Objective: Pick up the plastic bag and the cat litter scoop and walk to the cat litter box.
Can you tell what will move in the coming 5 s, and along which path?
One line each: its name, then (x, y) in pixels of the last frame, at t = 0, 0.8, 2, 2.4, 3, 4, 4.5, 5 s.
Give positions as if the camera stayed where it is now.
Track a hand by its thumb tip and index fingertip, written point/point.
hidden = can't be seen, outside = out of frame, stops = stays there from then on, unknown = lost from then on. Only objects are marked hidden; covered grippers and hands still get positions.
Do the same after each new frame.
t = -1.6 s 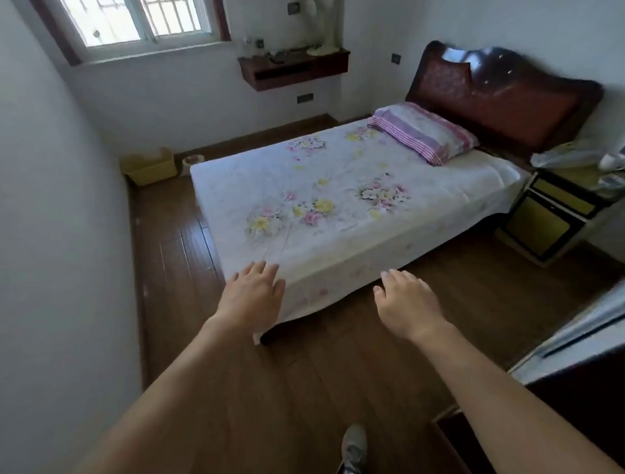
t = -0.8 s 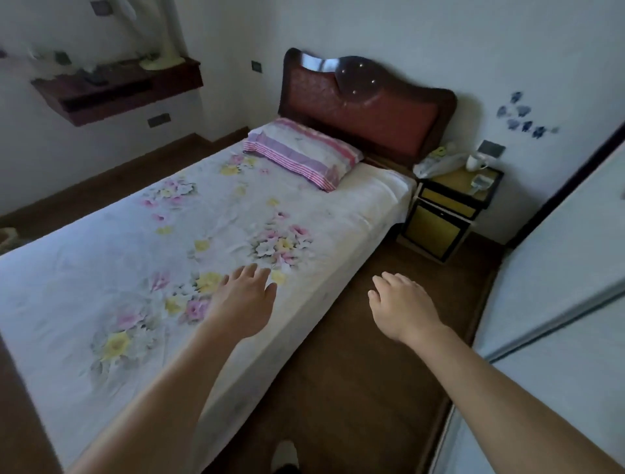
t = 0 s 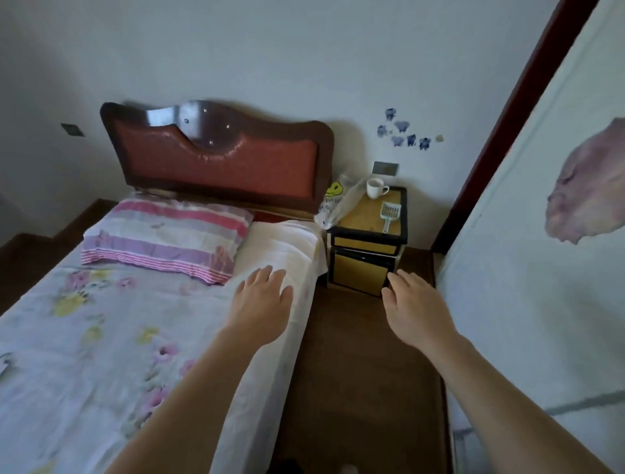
clear plastic bag with smiley face: (338, 201) (338, 201) (343, 203) (345, 197) (344, 165) (159, 328) outside hidden
pale blue slotted litter scoop: (390, 214) (390, 214) (389, 212) (386, 203) (381, 164) (215, 253) outside hidden
left hand: (289, 285)/(284, 268) (333, 165)/(333, 164) (339, 204)/(330, 202) (340, 198)/(334, 201) (341, 168)/(339, 172) (168, 343)/(178, 353) outside unknown
right hand: (385, 287)/(388, 271) (386, 177)/(388, 180) (384, 221)/(385, 225) (381, 211)/(384, 218) (380, 173)/(379, 177) (235, 266)/(236, 270) outside unknown

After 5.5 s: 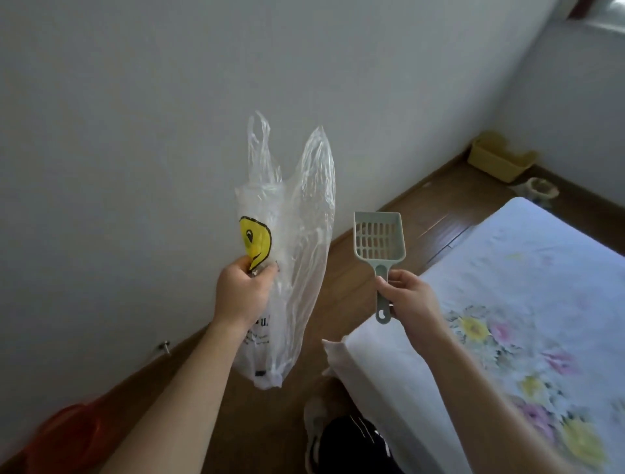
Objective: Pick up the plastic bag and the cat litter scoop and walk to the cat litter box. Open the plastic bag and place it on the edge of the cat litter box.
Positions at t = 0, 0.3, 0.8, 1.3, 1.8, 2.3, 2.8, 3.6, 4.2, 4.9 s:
clear plastic bag with smiley face: (283, 259) (310, 175) (391, 99) (476, 78) (532, 45) (558, 45) (519, 112) (500, 148) (505, 146) (514, 137)
pale blue slotted litter scoop: (380, 250) (387, 171) (441, 112) (521, 93) (575, 48) (594, 50) (547, 115) (512, 164) stops
left hand: (276, 264)/(267, 283) (305, 175)/(299, 184) (383, 101)/(377, 108) (471, 78)/(463, 84) (528, 48)/(523, 48) (555, 49)/(555, 48) (518, 113)/(516, 115) (498, 150)/(494, 151) (504, 146)/(500, 146) (521, 125)/(520, 115)
right hand: (376, 276)/(375, 273) (379, 193)/(378, 195) (432, 131)/(431, 133) (509, 107)/(507, 109) (564, 61)/(564, 63) (585, 59)/(586, 62) (541, 121)/(542, 121) (506, 169)/(507, 170) (514, 153)/(517, 153) (519, 138)/(517, 140)

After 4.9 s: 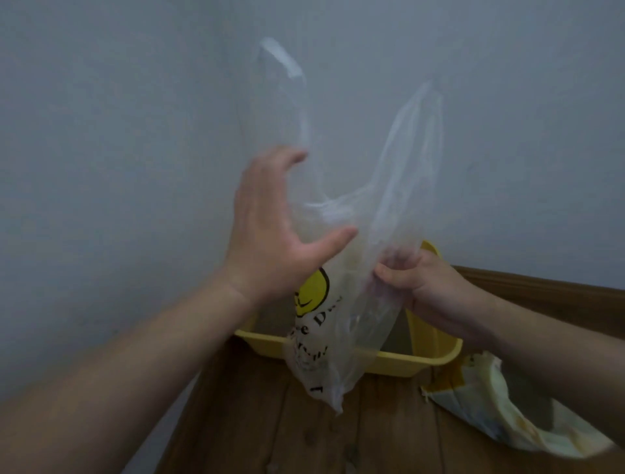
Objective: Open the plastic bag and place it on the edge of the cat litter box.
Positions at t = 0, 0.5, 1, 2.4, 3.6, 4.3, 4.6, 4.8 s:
clear plastic bag with smiley face: (347, 264) (379, 301) (363, 287) (335, 346) (354, 451) (350, 446) (353, 466) (351, 459)
left hand: (354, 229)/(311, 167) (379, 288)/(360, 280) (369, 290)/(370, 293) (331, 297)/(328, 304) outside/(326, 377) (323, 426)/(320, 390) (344, 413)/(348, 376) (328, 418)/(323, 393)
right hand: (372, 270)/(364, 270) (406, 313)/(394, 302) (392, 289)/(382, 266) (391, 354)/(398, 340) outside/(383, 382) outside/(363, 387) (376, 457)/(352, 387) (373, 436)/(353, 381)

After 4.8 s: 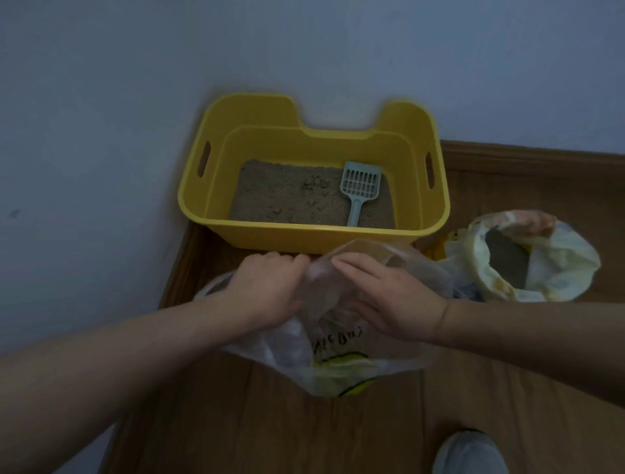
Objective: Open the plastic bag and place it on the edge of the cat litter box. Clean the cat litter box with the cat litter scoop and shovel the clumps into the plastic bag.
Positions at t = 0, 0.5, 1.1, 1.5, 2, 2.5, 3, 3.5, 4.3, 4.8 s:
clear plastic bag with smiley face: (330, 324) (329, 307) (320, 309) (332, 290) (318, 269) (318, 271) (298, 290) (309, 280) (291, 271) (302, 277)
pale blue slotted litter scoop: (359, 188) (359, 188) (359, 188) (359, 188) (361, 185) (345, 178) (351, 210) (332, 214) (273, 213) (303, 185)
left hand: (307, 294)/(302, 272) (268, 281)/(284, 272) (298, 260)/(291, 244) (299, 235)/(287, 221) (288, 214)/(277, 206) (285, 212)/(275, 205) (271, 226)/(257, 224) (255, 205)/(249, 218) (241, 205)/(238, 211) (257, 207)/(254, 212)
right hand: (352, 304)/(331, 258) (374, 264)/(380, 271) (355, 249)/(349, 223) (336, 197)/(341, 180) (341, 214)/(357, 212) (361, 205)/(367, 201) (391, 198)/(392, 204) (354, 205)/(365, 208) (294, 210)/(291, 210) (337, 189)/(333, 186)

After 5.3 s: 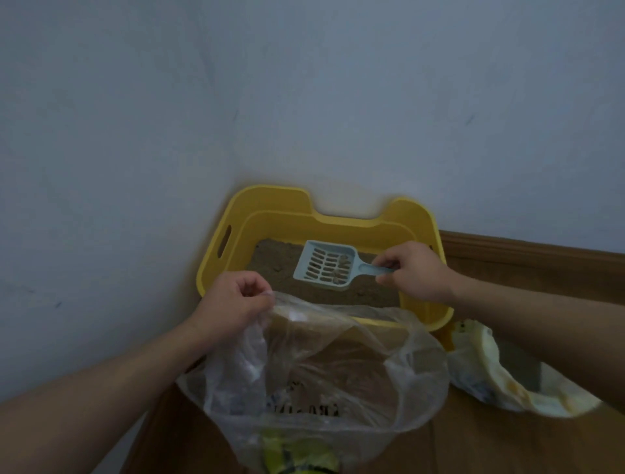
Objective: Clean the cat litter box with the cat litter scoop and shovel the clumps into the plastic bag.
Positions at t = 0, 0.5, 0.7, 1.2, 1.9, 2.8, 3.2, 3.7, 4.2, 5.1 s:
clear plastic bag with smiley face: (314, 379) (309, 389) (305, 386) (305, 389) (306, 383) (327, 364) (324, 353) (310, 354) (309, 359) (303, 376)
pale blue slotted litter scoop: (336, 266) (323, 313) (325, 355) (318, 351) (341, 279) (367, 273) (305, 270) (279, 267) (291, 260) (320, 277)
left hand: (272, 299)/(270, 304) (267, 294)/(266, 301) (266, 293)/(266, 298) (263, 302)/(262, 303) (267, 297)/(262, 300) (283, 278)/(278, 281) (278, 281)/(272, 282) (266, 282)/(260, 284) (267, 281)/(262, 281) (267, 287)/(260, 290)
right hand: (377, 275)/(371, 270) (380, 313)/(368, 304) (382, 338)/(365, 332) (374, 335)/(370, 347) (389, 288)/(382, 280) (392, 266)/(397, 271) (334, 268)/(325, 267) (306, 268)/(299, 263) (325, 267)/(319, 259) (371, 283)/(359, 272)

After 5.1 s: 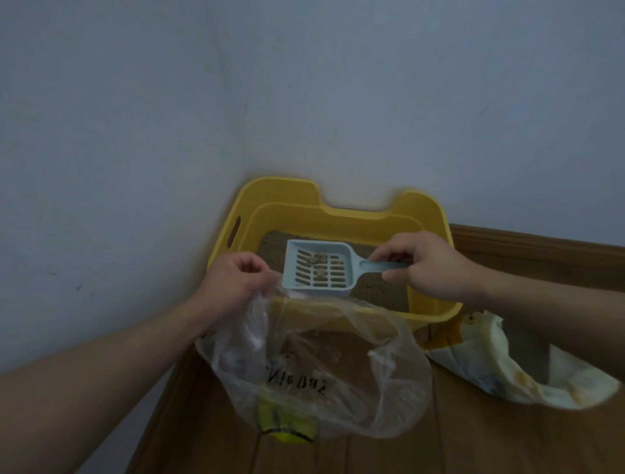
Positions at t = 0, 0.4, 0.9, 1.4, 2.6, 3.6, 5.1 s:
clear plastic bag with smiley face: (312, 364) (312, 372) (311, 368) (309, 365) (324, 344) (312, 331) (304, 354)
pale blue slotted litter scoop: (329, 267) (321, 333) (321, 322) (323, 319) (368, 250) (292, 244) (318, 242)
left hand: (277, 276)/(270, 280) (272, 277)/(269, 281) (273, 282)/(268, 282) (272, 281)/(266, 282) (295, 263)/(287, 264) (286, 266)/(279, 265) (277, 274)/(271, 274)
right hand: (380, 274)/(368, 262) (376, 317)/(358, 310) (376, 306)/(360, 310) (377, 304)/(372, 308) (394, 241)/(398, 247) (322, 245)/(311, 240) (360, 244)/(347, 238)

